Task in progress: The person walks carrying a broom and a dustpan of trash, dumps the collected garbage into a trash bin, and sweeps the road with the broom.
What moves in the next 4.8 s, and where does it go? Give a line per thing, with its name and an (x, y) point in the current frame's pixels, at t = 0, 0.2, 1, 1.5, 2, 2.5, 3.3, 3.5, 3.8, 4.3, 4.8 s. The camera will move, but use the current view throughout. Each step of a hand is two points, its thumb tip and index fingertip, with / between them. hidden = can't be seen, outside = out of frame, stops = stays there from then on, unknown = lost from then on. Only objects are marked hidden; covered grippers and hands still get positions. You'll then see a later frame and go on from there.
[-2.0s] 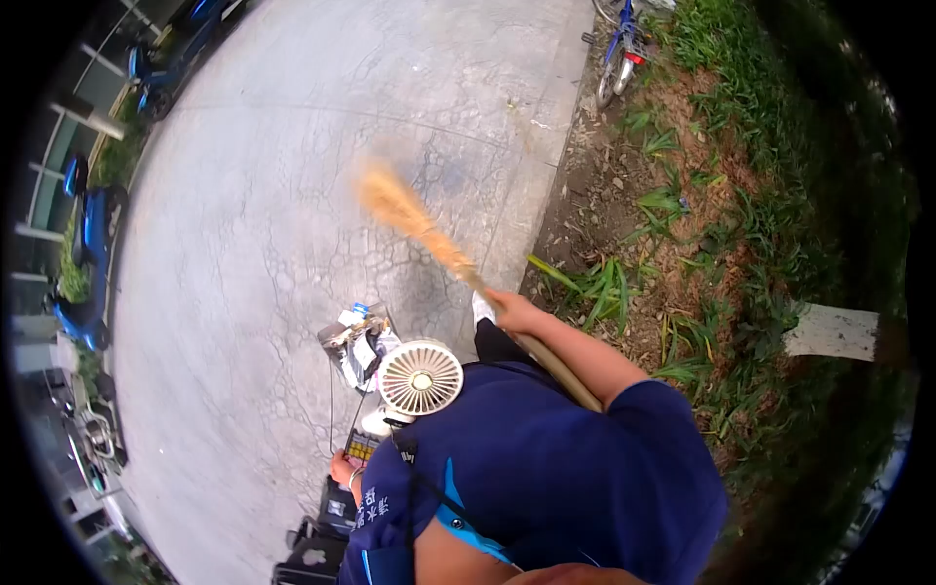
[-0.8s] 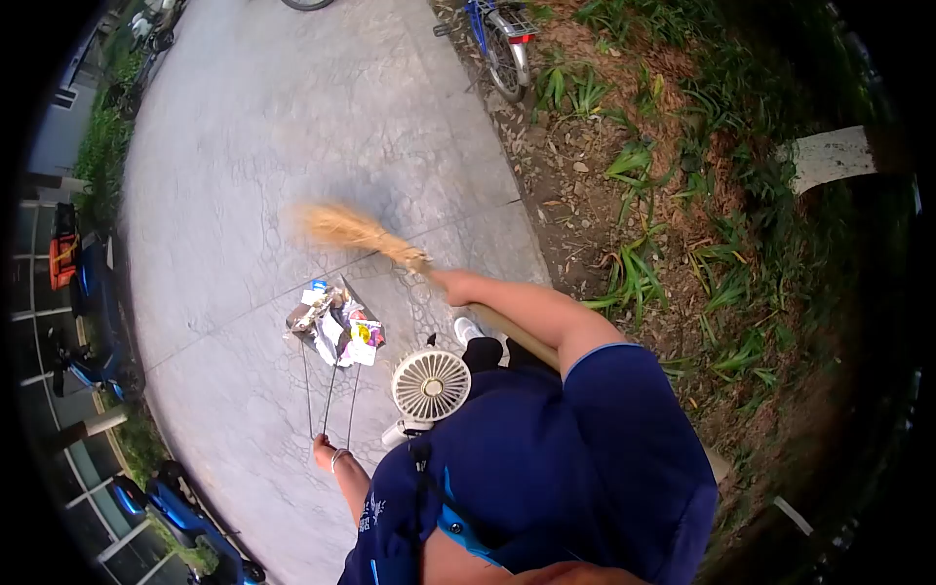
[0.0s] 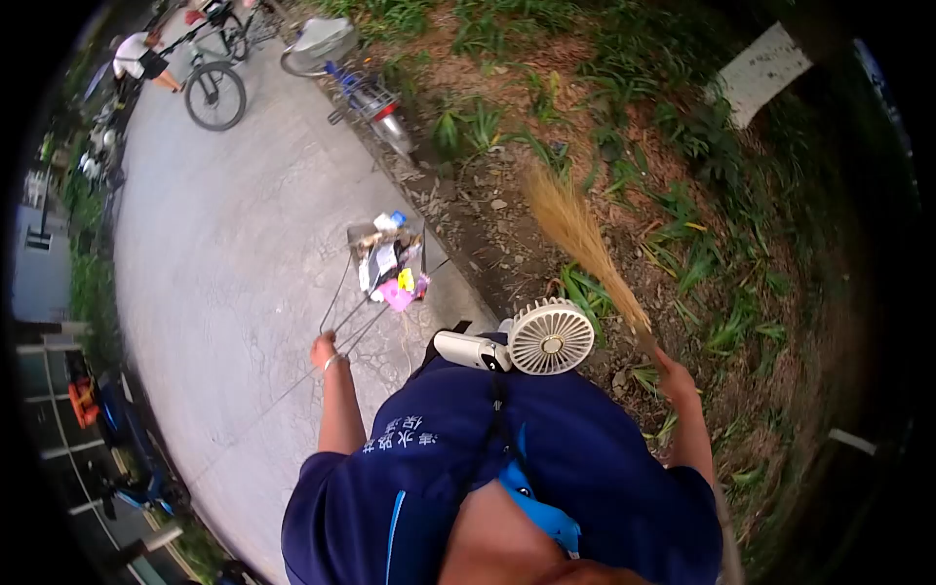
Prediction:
straw broom: (629, 310) (663, 317) (725, 154) (707, 113) (708, 120) (725, 144) (731, 165) (722, 117) (620, 64) (380, 83) (235, 153)
wire-handled dustpan of trash: (388, 263) (436, 191) (534, 83) (520, 84) (514, 79) (525, 80) (510, 78) (476, 100) (395, 162) (254, 271) (199, 269)
left hand: (331, 333)/(332, 336) (359, 243)/(359, 244) (510, 82)/(505, 83) (543, 92)/(538, 91) (505, 81)/(503, 81) (489, 73)/(486, 73) (432, 114)/(432, 113) (396, 157)/(395, 156) (335, 249)/(337, 249) (245, 360)/(245, 360) (184, 343)/(185, 344)
right hand: (668, 385)/(662, 351) (717, 401)/(720, 371) (788, 169)/(786, 169) (758, 104)/(759, 106) (766, 114)/(767, 116) (782, 147)/(784, 149) (773, 177)/(779, 171) (762, 118)/(767, 111) (660, 45)/(663, 40) (406, 63)/(401, 56) (258, 157)/(264, 155)

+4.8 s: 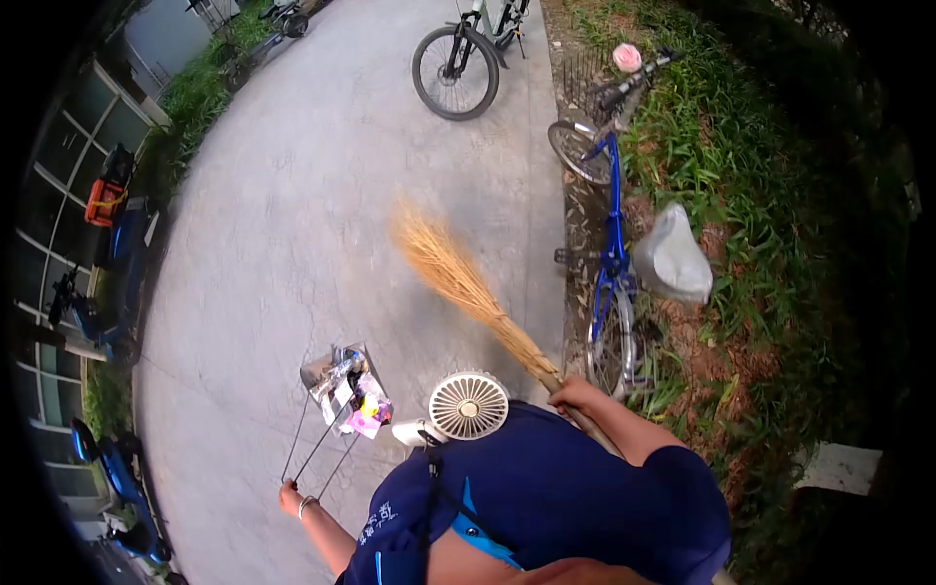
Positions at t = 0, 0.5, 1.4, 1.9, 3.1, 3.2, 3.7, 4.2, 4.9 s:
straw broom: (512, 336) (395, 169) (357, 40) outside outside outside outside outside outside
wire-handled dustpan of trash: (347, 389) (306, 224) (311, 63) (342, 22) outside outside outside outside outside
left hand: (288, 481)/(290, 483) (253, 279)/(253, 280) (270, 77)/(269, 77) (304, 27)/(304, 27) outside outside outside outside outside
right hand: (547, 403)/(551, 402) (441, 207)/(442, 202) (366, 49)/(371, 52) (384, 4)/(387, 6) outside outside outside outside outside

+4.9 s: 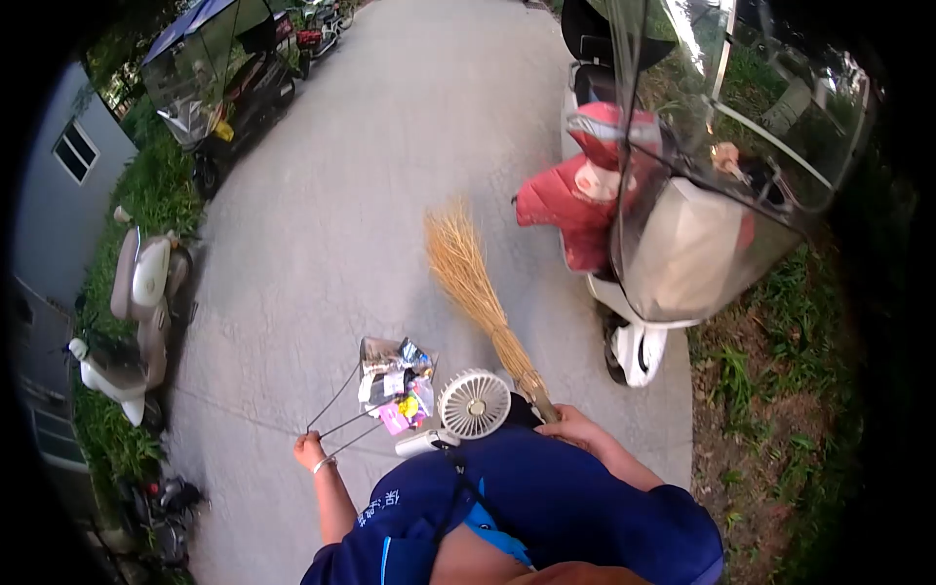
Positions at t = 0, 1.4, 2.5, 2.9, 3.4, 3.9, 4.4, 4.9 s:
straw broom: (507, 347) (480, 37) (540, 20) (550, 9) (573, 7) (584, 9) (577, 13) (575, 11)
wire-handled dustpan of trash: (396, 380) (415, 62) (491, 22) (508, 16) (525, 11) (536, 10) stops
left hand: (313, 432)/(315, 437) (370, 58)/(370, 59) (467, 15)/(466, 15) (487, 9)/(487, 8) (507, 4)/(506, 4) (518, 2)/(518, 2) (522, 2)/(522, 2) (524, 8)/(523, 8)
right hand: (538, 428)/(538, 420) (474, 42)/(479, 48) (537, 22)/(541, 25) (547, 11)/(551, 13) (569, 11)/(573, 11) stops

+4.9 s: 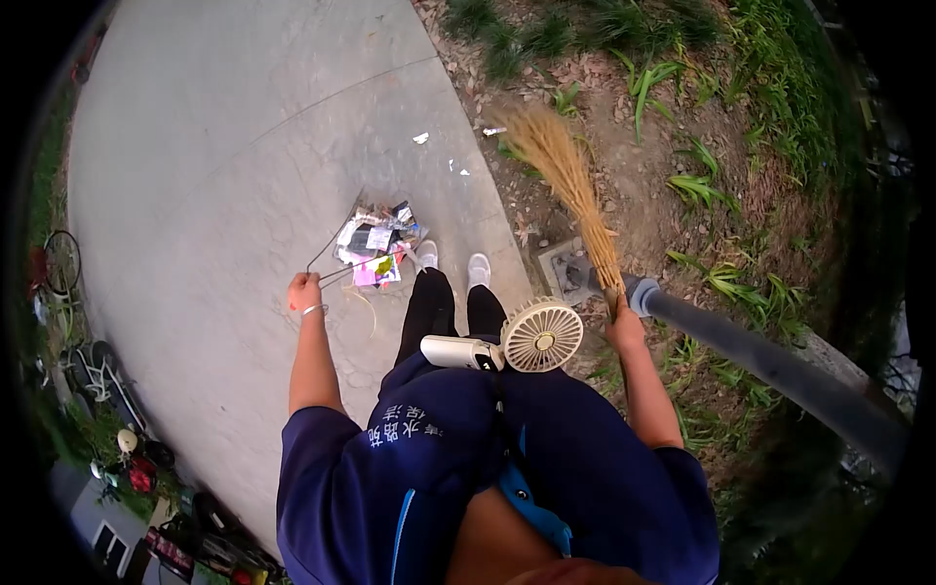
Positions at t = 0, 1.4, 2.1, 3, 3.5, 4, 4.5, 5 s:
straw broom: (597, 241) (509, 269) (424, 162) (453, 259) (538, 168) outside (440, 96) outside
wire-handled dustpan of trash: (379, 241) (349, 233) (330, 253) (322, 253) (309, 166) (254, 97) (189, 128) (164, 155)
left hand: (316, 274)/(313, 280) (344, 265)/(342, 269) (341, 277)/(341, 282) (336, 269)/(333, 266) (309, 230)/(306, 223) (258, 165)/(254, 159) (188, 267)/(186, 262) (158, 261)/(160, 260)
right hand: (614, 326)/(622, 301) (603, 398)/(608, 366) (516, 169)/(486, 145) (595, 334)/(583, 300) (772, 319)/(755, 258) (831, 185)/(823, 135) (565, 157)/(549, 137) outside

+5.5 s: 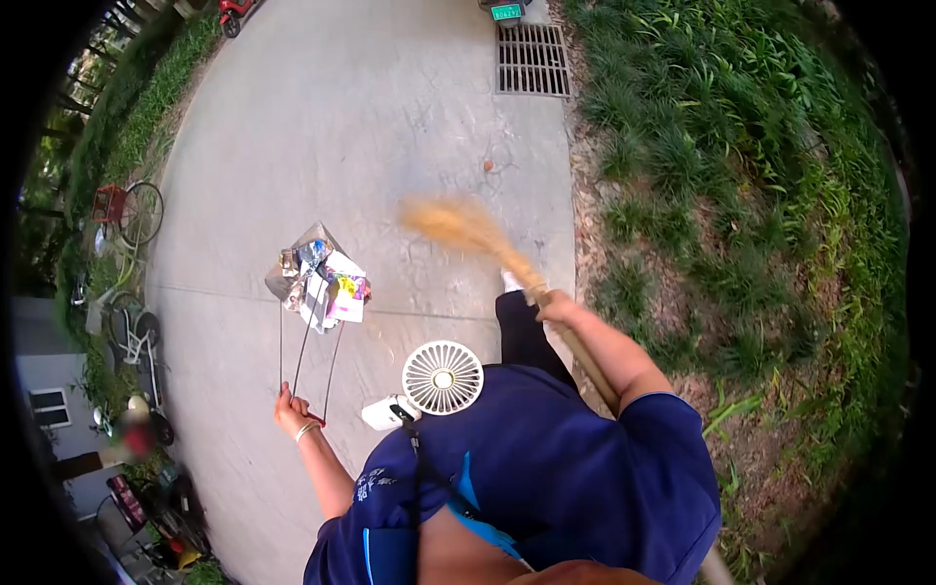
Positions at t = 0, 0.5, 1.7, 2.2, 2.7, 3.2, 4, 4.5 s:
straw broom: (519, 268) (540, 107) outside outside outside outside stops
wire-handled dustpan of trash: (319, 278) (328, 111) outside outside outside outside outside outside
left hand: (285, 390)/(284, 382) (277, 183)/(281, 185) outside outside outside outside outside outside
right hand: (538, 316)/(544, 307) (564, 145)/(565, 141) outside outside outside outside outside outside

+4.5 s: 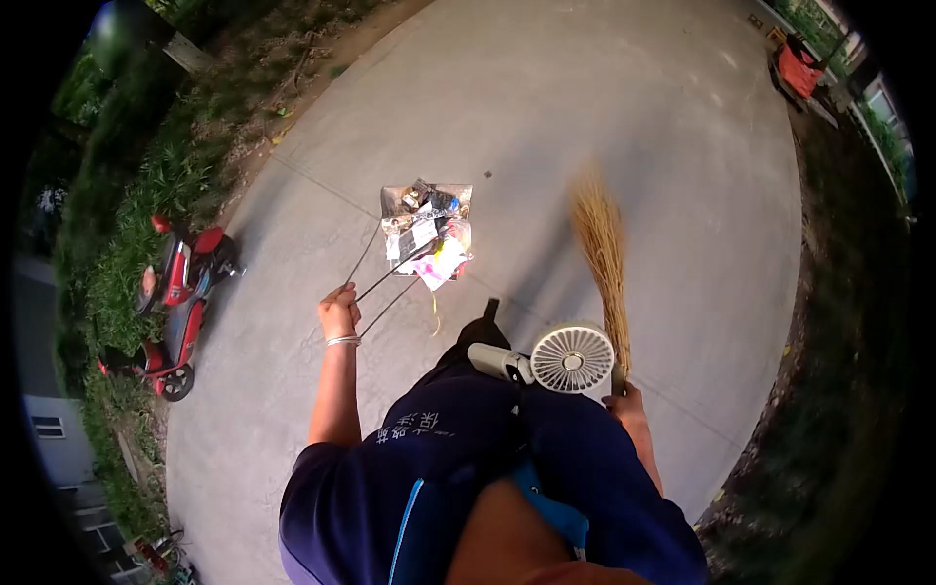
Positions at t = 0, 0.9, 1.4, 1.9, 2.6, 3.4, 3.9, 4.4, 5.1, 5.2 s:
straw broom: (616, 314) (631, 41) outside outside outside outside outside stops
wire-handled dustpan of trash: (426, 231) (522, 4) outside outside outside outside outside outside outside outside
left hand: (350, 291)/(354, 284) (486, 7)/(486, 8) outside outside outside outside outside outside outside outside
right hand: (606, 398)/(617, 381) (640, 64)/(643, 66) outside outside outside outside outside stops

